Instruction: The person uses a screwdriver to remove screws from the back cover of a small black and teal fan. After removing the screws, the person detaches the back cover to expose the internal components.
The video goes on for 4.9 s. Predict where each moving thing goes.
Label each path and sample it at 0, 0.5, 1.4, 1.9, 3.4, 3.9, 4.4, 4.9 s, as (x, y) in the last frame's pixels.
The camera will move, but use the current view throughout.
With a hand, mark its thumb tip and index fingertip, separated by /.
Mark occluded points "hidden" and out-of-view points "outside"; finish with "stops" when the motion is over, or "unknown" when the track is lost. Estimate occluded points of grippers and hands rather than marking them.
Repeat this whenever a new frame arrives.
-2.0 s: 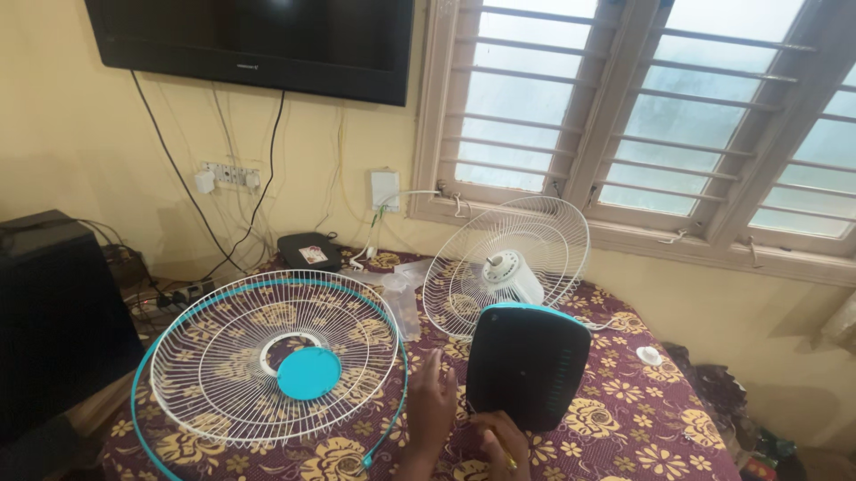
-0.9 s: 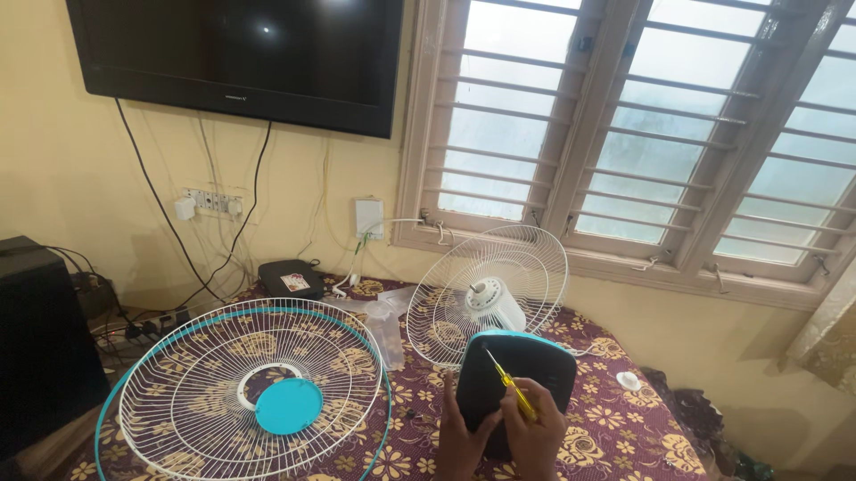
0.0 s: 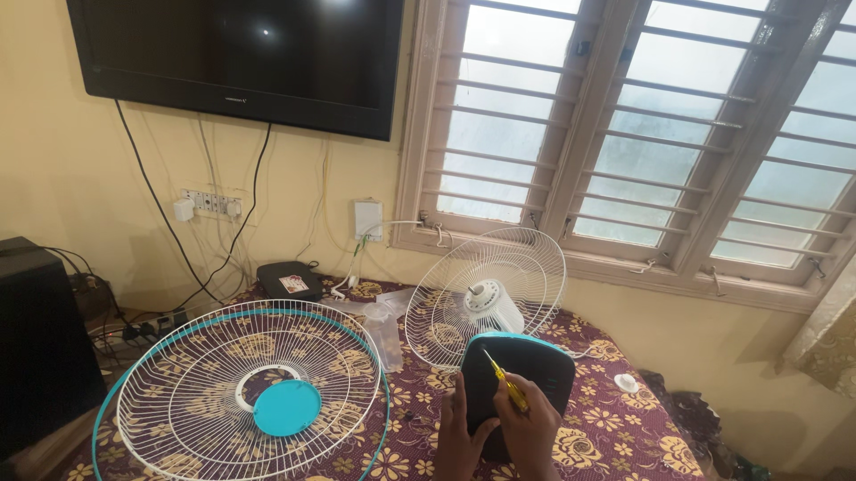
left hand: (500, 422)/(457, 374) (489, 399)/(459, 361) (481, 353)/(478, 342) stops

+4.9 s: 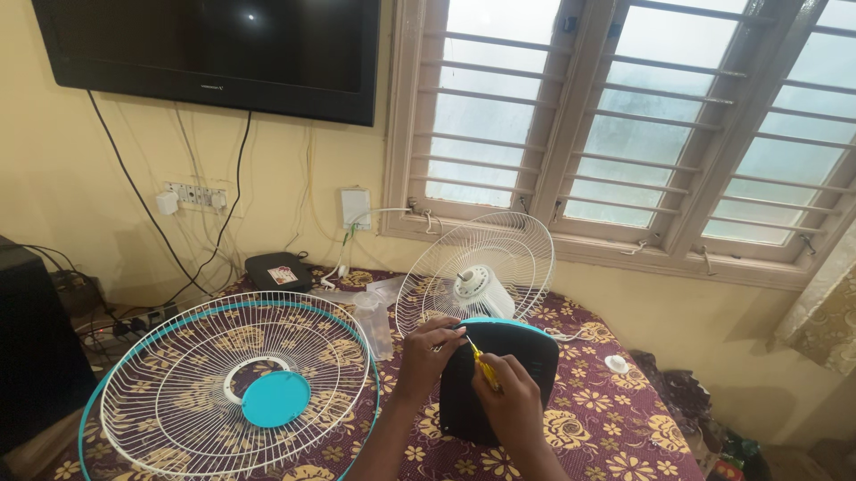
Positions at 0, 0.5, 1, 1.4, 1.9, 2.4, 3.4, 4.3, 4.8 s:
yellow-handled screwdriver: (483, 365) (483, 364) (484, 365) (484, 364) (484, 365) (484, 366) (485, 364) (480, 372) (497, 376)
right hand: (475, 370)/(482, 357) (475, 366)/(486, 356) (480, 370)/(485, 358) (475, 363)/(486, 358) (475, 366)/(486, 358) (475, 367)/(482, 360) (478, 365)/(486, 356) (470, 377)/(479, 363) (503, 380)/(499, 375)

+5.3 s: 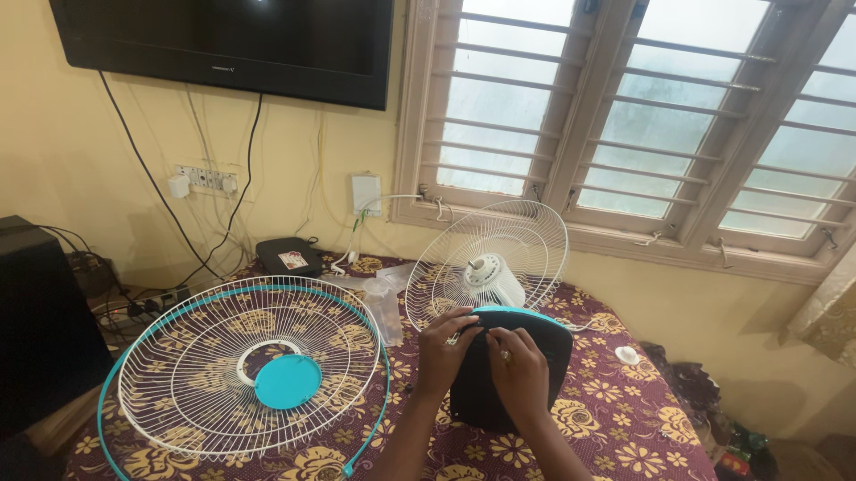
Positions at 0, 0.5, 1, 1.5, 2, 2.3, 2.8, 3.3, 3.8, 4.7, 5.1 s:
yellow-handled screwdriver: (502, 353) (493, 347) (491, 349) (491, 352) (494, 351) (493, 357) (493, 342) (490, 334) (495, 335) (508, 356) (504, 355)
right hand: (489, 337)/(493, 331) (482, 333)/(483, 323) (484, 338)/(477, 323) (485, 341)/(479, 323) (485, 338)/(480, 324) (487, 345)/(479, 325) (483, 333)/(479, 325) (483, 329)/(482, 324) (482, 326)/(482, 321) (505, 348)/(507, 344) (497, 348)/(501, 342)

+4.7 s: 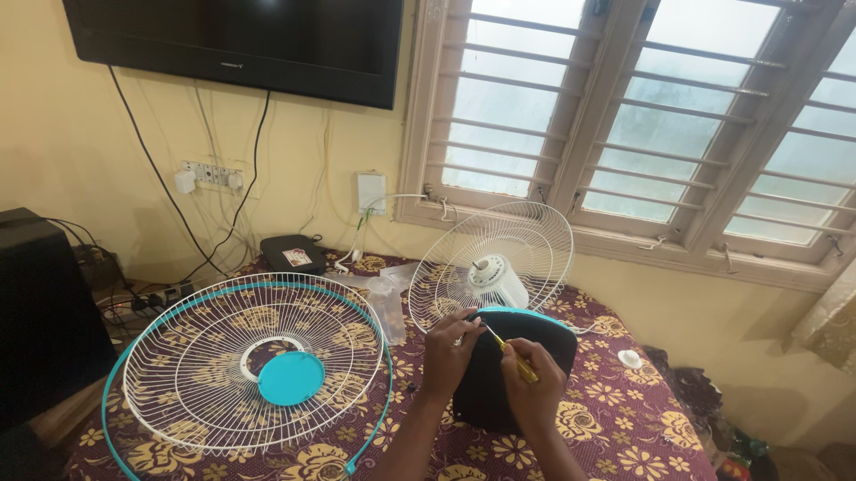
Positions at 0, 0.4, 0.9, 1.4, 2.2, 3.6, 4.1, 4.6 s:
yellow-handled screwdriver: (512, 357) (508, 356) (508, 357) (504, 357) (548, 387) (496, 347) (492, 350) (494, 334)
right hand: (509, 349)/(511, 345) (501, 349)/(505, 343) (500, 349)/(504, 343) (494, 353)/(503, 342) (534, 358)/(522, 354) (490, 338)/(481, 323) (492, 341)/(484, 324) (489, 330)/(486, 323)

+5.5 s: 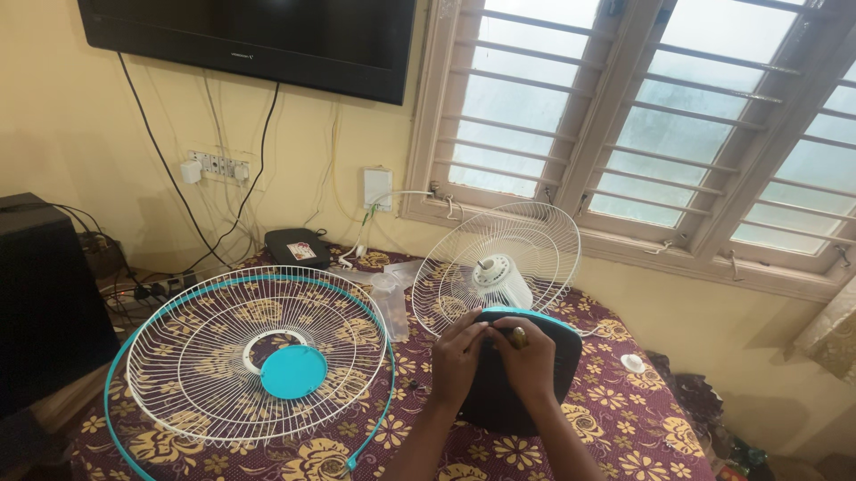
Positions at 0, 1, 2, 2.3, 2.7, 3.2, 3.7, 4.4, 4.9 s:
yellow-handled screwdriver: (516, 337) (502, 352) (492, 405) (492, 412) (485, 414) (476, 419) (486, 430) stops
left hand: (485, 330)/(483, 321) (481, 335)/(471, 322) (450, 400)/(455, 390) (453, 402)/(456, 395) (444, 399)/(447, 396) (440, 401)/(445, 403) (443, 402)/(438, 395) (448, 405)/(448, 398) (443, 399)/(444, 396)
right hand: (491, 330)/(497, 323) (490, 339)/(494, 325) (463, 396)/(461, 388) (463, 402)/(465, 396) (459, 401)/(453, 399) (508, 401)/(470, 403) (468, 416)/(472, 415) (459, 420)/(473, 425) (455, 424)/(476, 418)

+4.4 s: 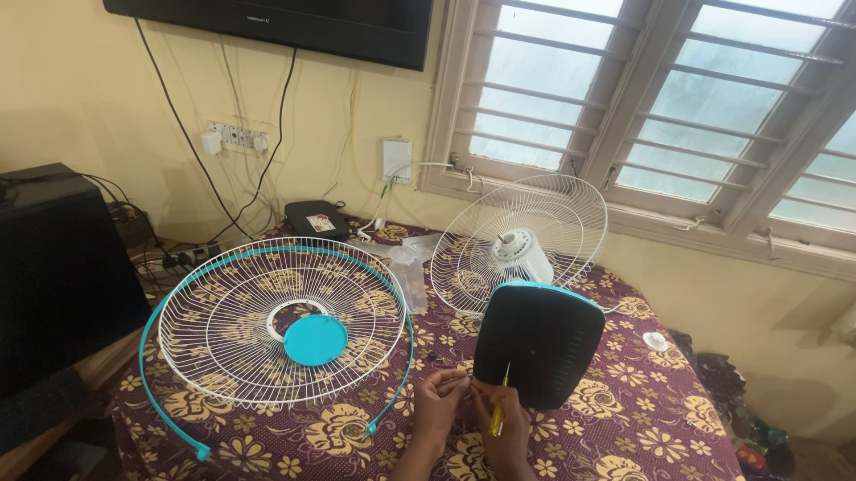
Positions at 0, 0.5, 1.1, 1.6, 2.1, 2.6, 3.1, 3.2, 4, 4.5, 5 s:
yellow-handled screwdriver: (499, 409) (502, 405) (463, 387) (440, 386) (440, 383) (438, 386) (453, 382) (468, 398) (510, 420) (506, 422) (503, 426)
left hand: (467, 380)/(467, 373) (462, 373)/(463, 371) (428, 365)/(431, 358) (422, 365)/(427, 359) (413, 364)/(420, 359) (412, 367)/(420, 354) (428, 354)/(430, 340) (433, 352)/(436, 338) (471, 376)/(470, 362) (473, 384)/(477, 382) (473, 383)/(479, 384)
right hand: (477, 394)/(491, 400) (474, 398)/(495, 393) (446, 384)/(455, 375) (428, 379)/(437, 372) (437, 378)/(439, 370) (429, 380)/(433, 373) (455, 390)/(447, 367) (470, 397)/(459, 380) (516, 416)/(505, 413) (498, 424)/(508, 423) (492, 422)/(505, 426)

